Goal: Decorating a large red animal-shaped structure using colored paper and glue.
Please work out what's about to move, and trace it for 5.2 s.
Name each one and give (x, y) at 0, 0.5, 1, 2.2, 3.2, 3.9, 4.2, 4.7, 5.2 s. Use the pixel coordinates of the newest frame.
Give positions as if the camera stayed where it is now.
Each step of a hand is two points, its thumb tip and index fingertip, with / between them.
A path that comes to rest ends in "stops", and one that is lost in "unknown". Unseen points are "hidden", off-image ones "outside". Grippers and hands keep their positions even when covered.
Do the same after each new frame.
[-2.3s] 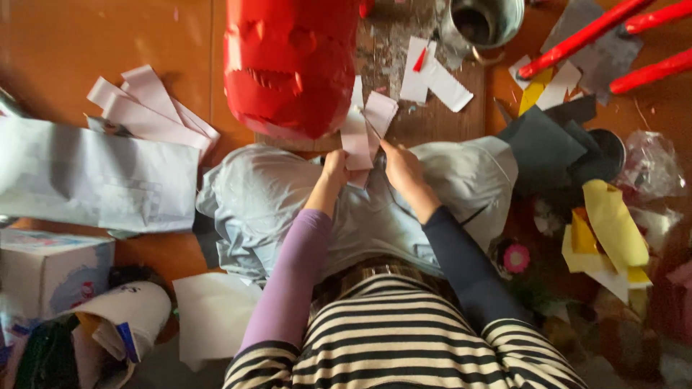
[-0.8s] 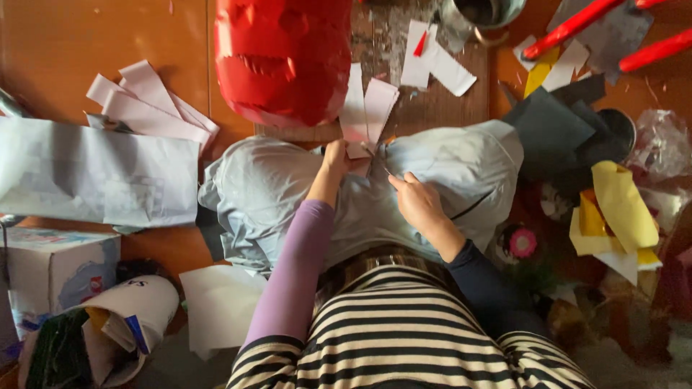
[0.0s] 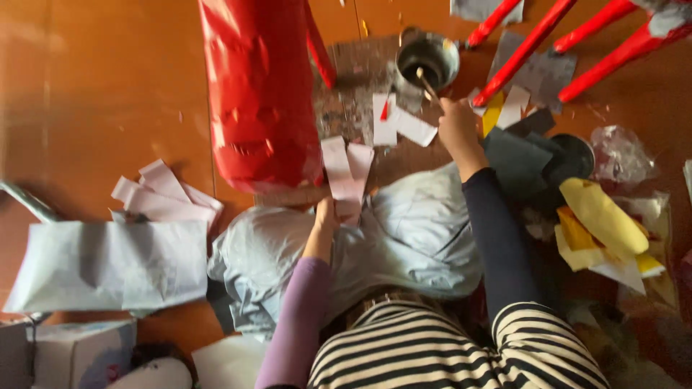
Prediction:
red paper strip with pale back: (339, 176) (346, 177) (350, 159) (243, 18) (252, 4) (250, 0) (260, 6) outside hidden
left hand: (334, 185)/(339, 189) (341, 196)/(351, 192) (361, 188)/(355, 177) outside/(183, 7) outside outside outside outside (307, 209)/(313, 209)
right hand: (440, 113)/(439, 102) (363, 207)/(359, 204) (365, 187)/(357, 173) outside outside outside outside (332, 25)/(332, 1) (383, 167)/(388, 166)

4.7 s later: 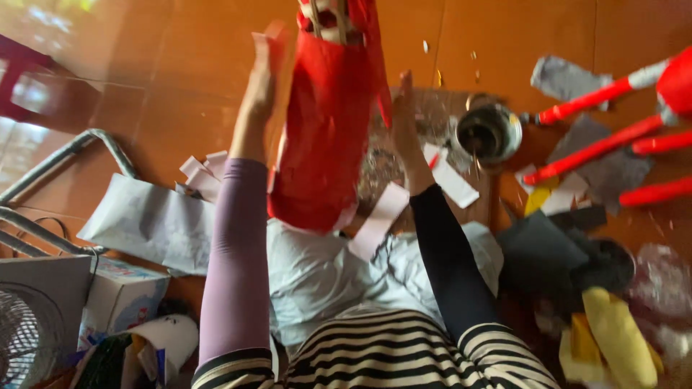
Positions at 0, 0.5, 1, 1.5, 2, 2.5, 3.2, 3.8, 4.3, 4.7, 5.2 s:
thin glue brush: (477, 158) (477, 158) (477, 158) (477, 158) (477, 158) (477, 158) (477, 158) (474, 172) (434, 258) (393, 239) (399, 275)
red paper strip with pale back and folded corner: (454, 183) (454, 183) (454, 183) (387, 239) (383, 248) (387, 271) (387, 264) (380, 249) (389, 237) (388, 248) (388, 236)
left hand: (254, 38)/(283, 26) (319, 249)/(324, 250) (378, 269)/(384, 269) (377, 260)/(387, 259) (384, 250)/(389, 236) (386, 276)/(399, 255) (381, 280)/(387, 271) (377, 262)/(382, 251) (383, 238)/(387, 232) (382, 245)/(389, 245) (379, 229)/(390, 230)
right hand: (398, 99)/(406, 75) (405, 227)/(410, 228) (454, 214)/(460, 200) (392, 256)/(394, 250) (413, 237)/(413, 227) (401, 244)/(400, 240) (400, 232)/(403, 228) (478, 188)/(480, 179) (437, 262)/(432, 250) (403, 257)/(396, 238) (413, 292)/(408, 279)

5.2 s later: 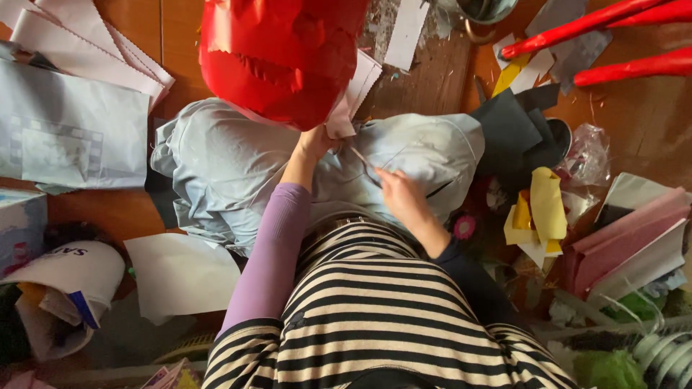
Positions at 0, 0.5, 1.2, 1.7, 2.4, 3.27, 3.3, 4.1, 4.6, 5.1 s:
thin glue brush: (367, 163) (382, 145) (370, 120) (382, 94) outside stops
red paper strip with pale back and folded corner: (339, 117) (343, 113) (342, 106) (336, 101) (335, 111) (388, 109) (384, 115) outside outside outside
left hand: (329, 109)/(340, 108) (330, 111)/(334, 111) (333, 118)/(343, 113) (329, 113)/(339, 108) (332, 114)/(345, 115) (365, 136)/(352, 99) (370, 139)/(361, 106) outside outside outside
right hand: (383, 180)/(377, 166) (400, 174)/(395, 163) (385, 137)/(382, 124) (399, 107)/(397, 99) (406, 98)/(410, 87) (382, 135)/(384, 131) (381, 135)/(382, 130) outside outside outside

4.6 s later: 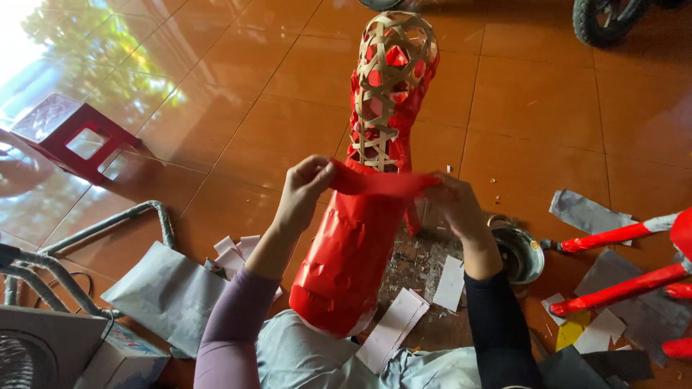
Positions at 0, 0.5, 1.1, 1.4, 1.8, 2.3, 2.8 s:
red paper strip with pale back and folded corner: (381, 184) (374, 154) (371, 150) (370, 152) (371, 148) (373, 153) hidden
left hand: (331, 166)/(339, 169) (334, 117)/(343, 124) (340, 113)/(348, 120) (346, 118)/(353, 119) (348, 128)/(354, 116) (336, 130)/(360, 121) (264, 208)/(276, 202)
right hand: (421, 195)/(415, 185) (412, 155)/(407, 151) (400, 139)/(400, 138) (399, 144)/(396, 125) (406, 140)/(407, 118) (393, 168)/(409, 138) (415, 280)/(416, 278)

